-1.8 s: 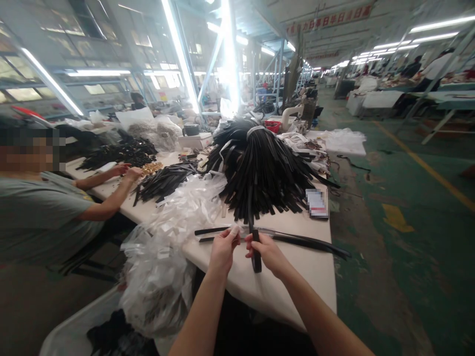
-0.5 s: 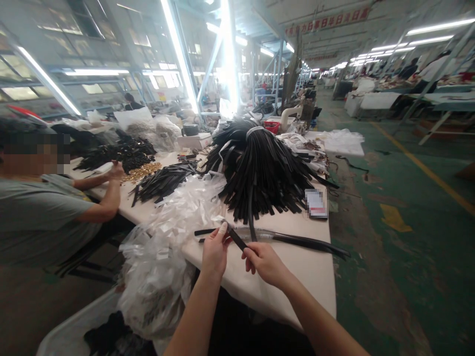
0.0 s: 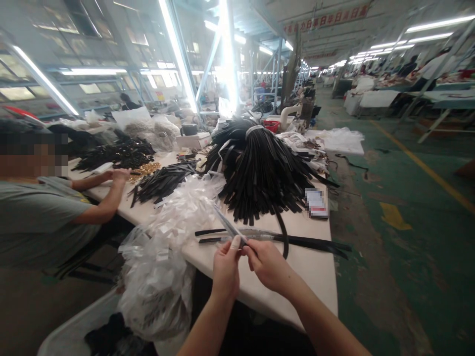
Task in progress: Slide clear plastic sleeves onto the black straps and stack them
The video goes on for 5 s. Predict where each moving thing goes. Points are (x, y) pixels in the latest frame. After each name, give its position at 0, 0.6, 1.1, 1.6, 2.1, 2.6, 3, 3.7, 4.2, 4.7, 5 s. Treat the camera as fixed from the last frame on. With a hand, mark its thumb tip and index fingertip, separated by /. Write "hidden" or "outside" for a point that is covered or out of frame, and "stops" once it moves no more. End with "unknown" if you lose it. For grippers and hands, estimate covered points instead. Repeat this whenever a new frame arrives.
black strap: (276, 259) (279, 272) (271, 272) (264, 268) (260, 268) (258, 270) (255, 269) (254, 261) (240, 246) (255, 237) (279, 240)
clear plastic sleeve: (226, 222) (217, 231) (226, 235) (235, 232) (236, 233) (238, 237) (239, 239) (243, 242) (240, 226) (250, 241) (255, 245)
left hand: (236, 237)/(239, 239) (230, 242)/(233, 243) (246, 254)/(248, 252) (253, 251)/(256, 254) (254, 249)/(264, 258) (249, 248)/(257, 251) (247, 245)/(254, 247) (254, 256)/(259, 258) (248, 234)/(249, 235) (256, 244)/(253, 242) (261, 246)/(258, 249)
right hand: (247, 249)/(249, 263) (254, 261)/(254, 274) (255, 264)/(258, 285) (260, 262)/(259, 279) (261, 272)/(260, 288) (261, 271)/(259, 288) (259, 269)/(258, 286) (261, 268)/(259, 282) (264, 250)/(258, 238) (270, 220)/(261, 232) (314, 224)/(307, 231)

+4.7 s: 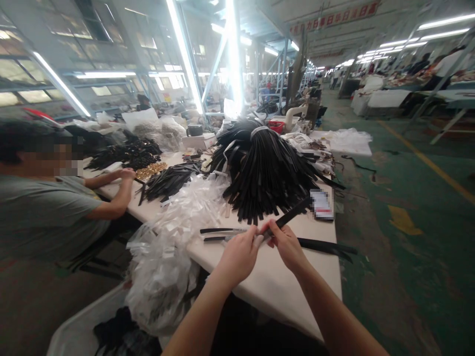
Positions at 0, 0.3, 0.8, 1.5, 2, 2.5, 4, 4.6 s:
black strap: (260, 237) (284, 241) (268, 221) stops
clear plastic sleeve: (255, 240) (260, 245) (250, 218) stops
black strap: hidden hidden hidden (272, 180) (260, 206) (278, 215) (271, 182) (266, 181)
clear plastic sleeve: hidden hidden hidden hidden hidden (216, 202) (242, 169) (235, 173)
left hand: (261, 243)/(258, 241) (266, 245)/(263, 248) (261, 250)/(262, 236) (250, 253)/(251, 233) (247, 247)/(250, 232) (224, 208)/(226, 201) (259, 164)/(262, 169) (255, 162)/(257, 169)
right hand: (275, 220)/(266, 232) (320, 225)/(312, 232) (308, 237)/(313, 233) (268, 183)/(270, 182) (261, 229)/(254, 229) (252, 229)/(250, 229) (262, 171)/(265, 167) (261, 164)/(259, 172)

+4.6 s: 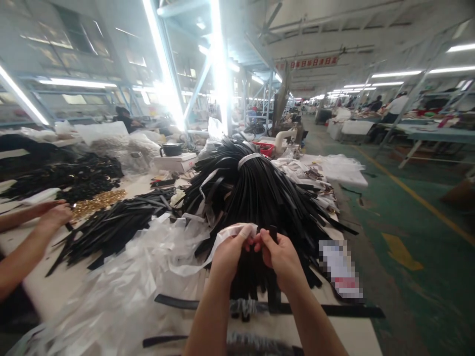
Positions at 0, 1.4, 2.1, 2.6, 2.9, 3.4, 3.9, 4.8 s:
black strap: (273, 267) (260, 261) (260, 256) (262, 257) (262, 257) (259, 250) (256, 243) (252, 241)
clear plastic sleeve: (215, 247) (214, 223) (213, 225) (213, 221) (215, 220) (217, 223) (217, 203) (222, 191)
left hand: (251, 225)/(253, 235) (242, 221)/(242, 229) (239, 220)/(242, 229) (239, 218)/(242, 229) (239, 218)/(240, 229) (250, 227)/(249, 237) (240, 217)/(243, 224) (240, 215)/(247, 221)
right hand: (261, 229)/(258, 241) (247, 235)/(242, 247) (247, 232)/(242, 243) (248, 233)/(242, 245) (247, 234)/(242, 246) (246, 235)/(243, 248) (248, 233)/(247, 245) (246, 236)/(246, 250)

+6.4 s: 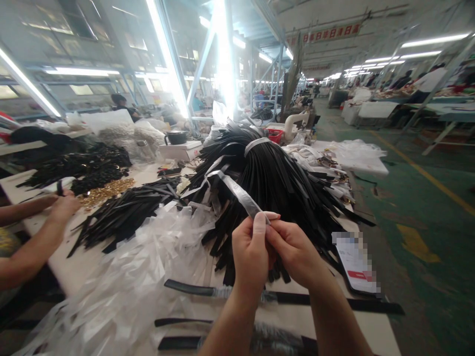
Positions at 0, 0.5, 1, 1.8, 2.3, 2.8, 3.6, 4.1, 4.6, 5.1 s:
black strap: (269, 227) (263, 230) (257, 224) (264, 239) (280, 239) (249, 211) (250, 227) (258, 228) (257, 222) (263, 225)
clear plastic sleeve: (229, 182) (218, 191) (216, 200) (212, 215) (224, 222) (158, 197) (218, 202) (220, 207) (223, 201) (231, 208)
left hand: (263, 218)/(275, 219) (251, 210)/(260, 208) (245, 207)/(253, 206) (249, 219)/(270, 223) (291, 238)/(293, 224) (159, 208)/(183, 206) (233, 208)/(238, 208) (244, 211)/(254, 216) (253, 213)/(264, 218) (255, 215)/(264, 218)
right hand: (263, 228)/(263, 251) (263, 225)/(263, 244) (259, 222)/(260, 239) (274, 244)/(282, 267) (287, 243)/(278, 248) (279, 224)/(275, 233) (254, 231)/(260, 248) (261, 236)/(263, 252) (261, 230)/(262, 245) (265, 229)/(267, 244)

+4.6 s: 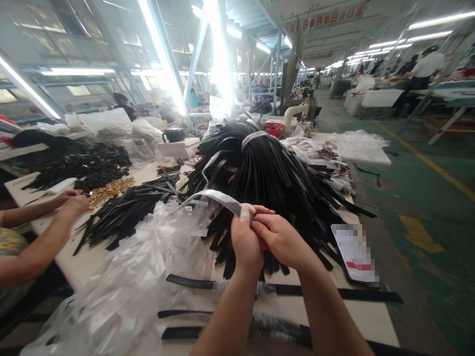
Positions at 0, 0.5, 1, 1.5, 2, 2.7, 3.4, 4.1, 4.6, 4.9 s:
black strap: (251, 216) (259, 218) (265, 219) (268, 226) (259, 236) (270, 212) (289, 257) (276, 240) (272, 291) (274, 298)
clear plastic sleeve: (217, 196) (224, 203) (230, 203) (230, 216) (223, 222) (245, 237) (254, 264) (260, 238) (246, 290) (256, 300)
left hand: (247, 207)/(258, 212) (250, 209)/(259, 212) (250, 209)/(256, 208) (233, 211)/(241, 210) (189, 203)/(201, 198) (259, 222)/(260, 235) (254, 283)/(256, 257) (246, 241)/(252, 242) (228, 303)/(244, 281) (260, 317)/(274, 302)
right hand: (256, 224)/(257, 238) (259, 222)/(262, 237) (267, 224)/(269, 236) (267, 228)/(267, 240) (260, 247)/(262, 255) (301, 193)/(286, 199) unknown

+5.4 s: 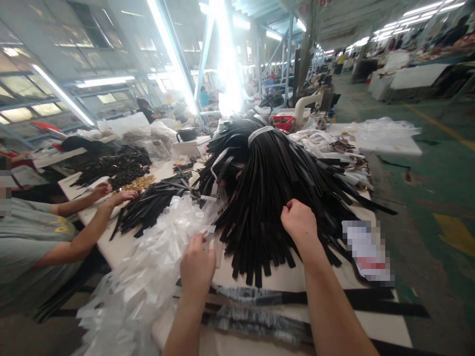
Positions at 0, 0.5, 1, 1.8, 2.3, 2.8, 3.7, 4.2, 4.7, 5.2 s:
black strap: (282, 193) (277, 188) (280, 209) (277, 202) (279, 209) (281, 210) (289, 203) (288, 203) (286, 203) (277, 204)
clear plastic sleeve: hidden (207, 204) (216, 204) (244, 205) (238, 248) (240, 248) (253, 200) (226, 213) (224, 210) (222, 212)
left hand: (213, 243)/(212, 235) (211, 216)/(213, 213) (213, 204)/(216, 202) (252, 208)/(257, 209) (244, 248)/(250, 240) (254, 249)/(253, 248) (255, 205)/(257, 207) (266, 196)/(271, 194) (260, 200)/(264, 201) (251, 196)/(258, 201)
right hand: (285, 209)/(287, 210) (276, 205)/(270, 202) (274, 240)/(272, 243) (261, 202)/(260, 209) (265, 209)/(268, 218) (268, 211)/(271, 218) (274, 202)/(272, 211) (272, 197)/(271, 210) (268, 200)/(268, 208) (261, 198)/(264, 210)

